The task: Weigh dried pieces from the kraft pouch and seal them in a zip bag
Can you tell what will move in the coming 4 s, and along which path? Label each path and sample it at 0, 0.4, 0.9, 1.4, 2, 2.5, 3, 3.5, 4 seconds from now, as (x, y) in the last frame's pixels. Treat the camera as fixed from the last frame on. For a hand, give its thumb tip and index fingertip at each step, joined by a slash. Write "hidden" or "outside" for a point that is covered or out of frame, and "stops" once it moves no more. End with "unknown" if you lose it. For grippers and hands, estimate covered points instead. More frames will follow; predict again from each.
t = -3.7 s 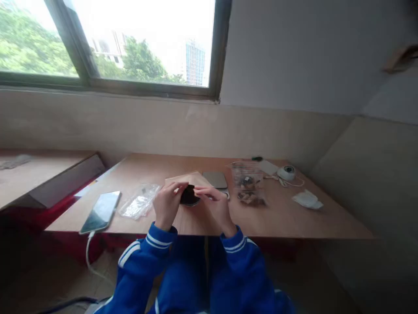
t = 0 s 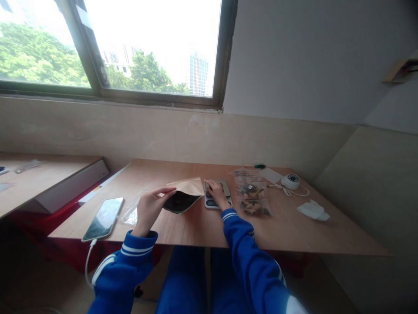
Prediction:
left hand: (174, 191)/(173, 190) (175, 192)/(174, 191) (176, 193)/(174, 192) (176, 194)/(174, 193) (180, 197)/(182, 196) (183, 207)/(185, 205) (176, 200)/(180, 199) (179, 203)/(184, 200) (178, 204)/(182, 202)
right hand: (208, 187)/(203, 180) (217, 181)/(211, 175) (214, 183)/(212, 178) (218, 188)/(211, 187) (185, 216)/(181, 220) (173, 210)/(167, 208) (181, 214)/(177, 213) (189, 220)/(181, 218) (228, 196)/(226, 190)

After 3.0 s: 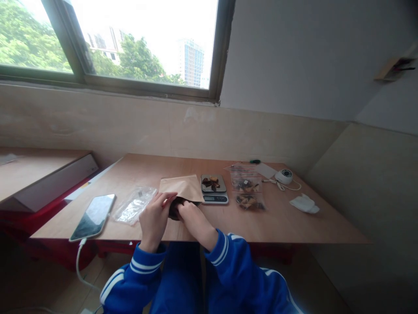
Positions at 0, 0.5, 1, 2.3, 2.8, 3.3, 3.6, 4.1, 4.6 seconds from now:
left hand: (171, 197)/(175, 196) (174, 199)/(179, 197) (173, 201)/(177, 198) (177, 203)/(181, 199) (180, 208)/(183, 204) (178, 205)/(182, 200) (173, 203)/(176, 199) stops
right hand: (177, 211)/(173, 210) (185, 217)/(177, 214) (225, 191)/(222, 186) (184, 221)/(175, 219) unknown

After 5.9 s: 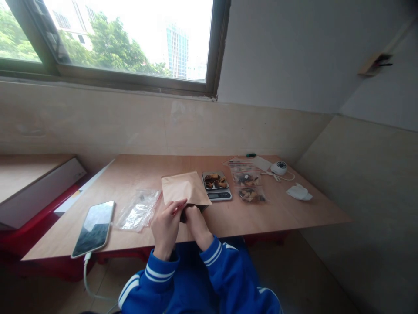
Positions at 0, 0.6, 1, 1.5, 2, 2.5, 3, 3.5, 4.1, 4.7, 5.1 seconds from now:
kraft paper pouch: (184, 190) (187, 191) (186, 198) (187, 196) (187, 196) (190, 190) (191, 191) (191, 189) (186, 187) (186, 182) (188, 179)
left hand: (183, 205)/(186, 201) (183, 206)/(185, 202) (180, 213)/(181, 208) (184, 210)/(185, 206) (184, 211)/(185, 207) (187, 203)/(186, 200) (189, 207)/(190, 202) (188, 206)/(189, 201) (184, 205)/(184, 201) (186, 204)/(185, 201) (185, 200)/(185, 199)
right hand: (180, 210)/(173, 208) (224, 189)/(218, 188) (222, 173)/(218, 173) (216, 167)/(215, 161) (209, 171)/(204, 170) (208, 210)/(197, 210) unknown

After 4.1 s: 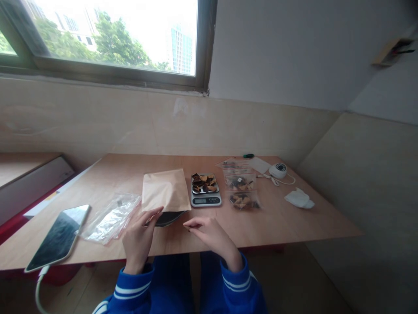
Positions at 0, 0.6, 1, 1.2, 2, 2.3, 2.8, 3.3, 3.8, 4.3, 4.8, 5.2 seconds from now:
kraft paper pouch: (165, 192) (169, 185) (172, 181) (173, 178) stops
stack of empty clear zip bags: (111, 218) (111, 218) (111, 218) (111, 218) (155, 200) (174, 197) (134, 201) (140, 219) stops
clear zip bag with red seal: hidden hidden hidden hidden hidden (184, 195) (182, 206) (186, 210) (180, 206) (179, 197) (187, 203) (187, 203)
left hand: (160, 213)/(162, 208) (165, 210)/(166, 207) (165, 207)/(166, 205) (164, 204)/(166, 202) (158, 212)/(153, 214) (182, 215)/(180, 217) (145, 213)/(144, 217) (184, 224)/(179, 204) (166, 218)/(165, 214) (177, 202)/(175, 204) (187, 206)/(185, 207) (184, 208)/(183, 210)
right hand: (187, 227)/(179, 225) (175, 216)/(169, 206) (175, 218)/(171, 203) (175, 218)/(169, 205) (170, 219)/(167, 212) (184, 206)/(180, 210) (185, 208)/(182, 212) (186, 210)/(183, 211) (198, 204)/(199, 211) (203, 188)/(212, 177) (208, 186)/(207, 179) (211, 184)/(207, 179)

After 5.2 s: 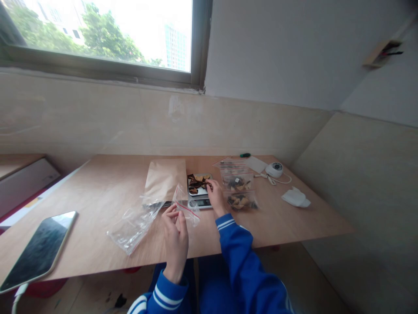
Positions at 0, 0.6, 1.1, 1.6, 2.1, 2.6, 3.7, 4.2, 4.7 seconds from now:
clear zip bag with red seal: (184, 208) (186, 209) (188, 210) (186, 211) (181, 211) (180, 213) (182, 213) (178, 216) (178, 218)
bunch of dried brown pieces: (199, 183) (199, 182) (197, 181) (197, 181) (194, 184) (196, 183) (184, 208) (180, 217) (181, 219)
left hand: (181, 212)/(179, 215) (184, 212)/(182, 213) (185, 210)/(184, 211) (180, 213)/(179, 214) (170, 214)/(169, 218) (170, 216)/(169, 219) (173, 214)/(171, 217) (164, 218)/(164, 221) (166, 219)/(164, 222)
right hand: (208, 185)/(204, 180) (214, 179)/(213, 176) (188, 199)/(182, 196) (178, 198)/(176, 204) (189, 194)/(193, 176) (198, 186)/(194, 180) (187, 205)/(182, 197) (202, 188)/(202, 177) (202, 185)/(202, 183)

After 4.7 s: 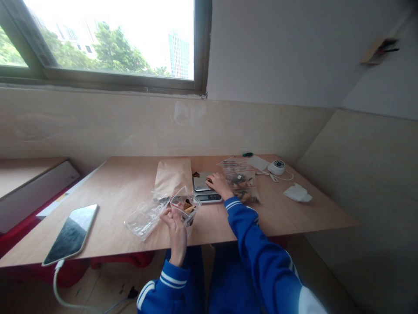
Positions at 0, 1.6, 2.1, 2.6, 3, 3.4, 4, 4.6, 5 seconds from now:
clear zip bag with red seal: (185, 208) (184, 209) (187, 208) (202, 212) (209, 210) (207, 215) (205, 218) (205, 204) (207, 213)
bunch of dried brown pieces: (187, 209) (186, 211) (189, 210) (202, 214) (209, 217) (207, 220) (205, 221) (204, 209) (207, 216)
left hand: (175, 208)/(173, 212) (171, 209)/(172, 210) (174, 203)/(178, 203) unknown
right hand: (207, 182)/(206, 180) (198, 175)/(193, 172) (205, 182)/(201, 176) (222, 200)/(216, 191) (229, 194)/(228, 197) (231, 199)/(226, 200) (230, 202)/(227, 202) (231, 195)/(226, 194) (231, 198)/(227, 200)

